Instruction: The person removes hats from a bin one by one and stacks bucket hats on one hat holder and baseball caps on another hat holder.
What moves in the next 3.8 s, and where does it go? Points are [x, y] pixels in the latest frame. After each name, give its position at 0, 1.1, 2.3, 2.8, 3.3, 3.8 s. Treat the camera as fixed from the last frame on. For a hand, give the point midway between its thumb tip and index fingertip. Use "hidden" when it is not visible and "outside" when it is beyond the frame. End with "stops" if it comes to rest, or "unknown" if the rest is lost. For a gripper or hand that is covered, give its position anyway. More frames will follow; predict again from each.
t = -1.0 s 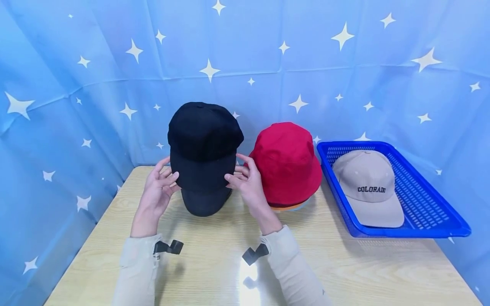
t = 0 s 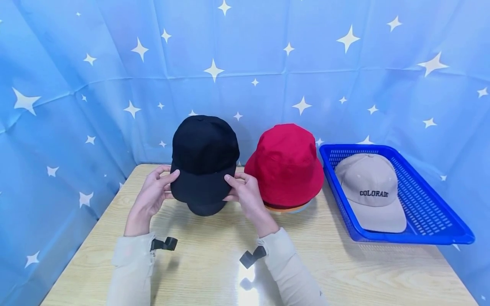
plain black baseball cap: [204, 159] [205, 169] stops
left hand: [183, 171] [187, 182] [189, 184] [187, 182] [173, 161] [226, 173]
right hand: [231, 178] [229, 190] [230, 195] [227, 194] [235, 179] [314, 166]

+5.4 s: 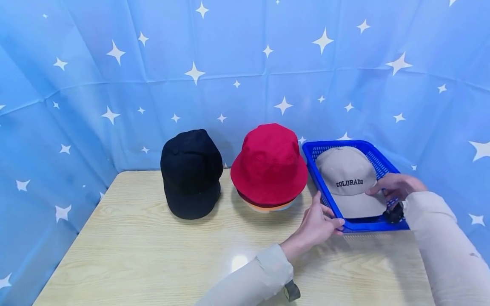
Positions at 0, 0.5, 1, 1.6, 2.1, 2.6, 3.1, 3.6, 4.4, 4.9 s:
beige Colorado baseball cap: [349, 181] hidden hidden [348, 119] [284, 128] [222, 130] [192, 134] [188, 149] [186, 171] [188, 174]
left hand: [338, 205] [340, 207] [341, 207] [326, 189] [265, 171] [205, 162] [168, 159] [162, 169] [166, 188] [170, 193]

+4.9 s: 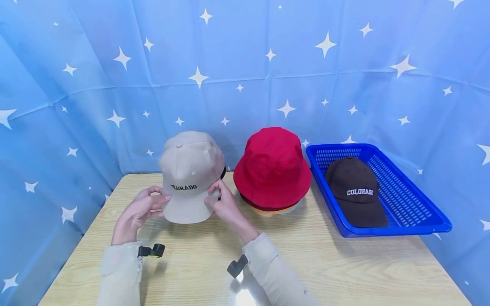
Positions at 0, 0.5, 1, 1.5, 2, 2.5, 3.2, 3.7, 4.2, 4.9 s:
left hand: [173, 195] [177, 195] [177, 195] [177, 195] [170, 190] [157, 168] [251, 196] [335, 230] [359, 227] [361, 227]
right hand: [213, 197] [214, 199] [215, 201] [215, 200] [215, 201] [229, 185] [340, 159] [379, 161] [384, 197] [380, 198]

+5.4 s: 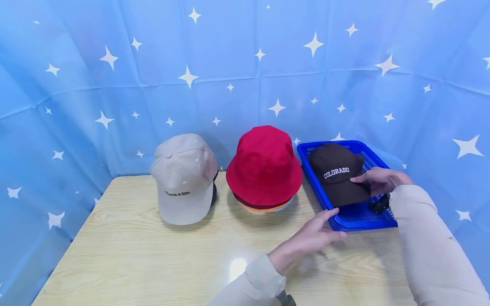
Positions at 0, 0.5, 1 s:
dark brown Colorado baseball cap: [338, 173] [339, 164] [354, 137]
right hand: [361, 182] [363, 156] [386, 129]

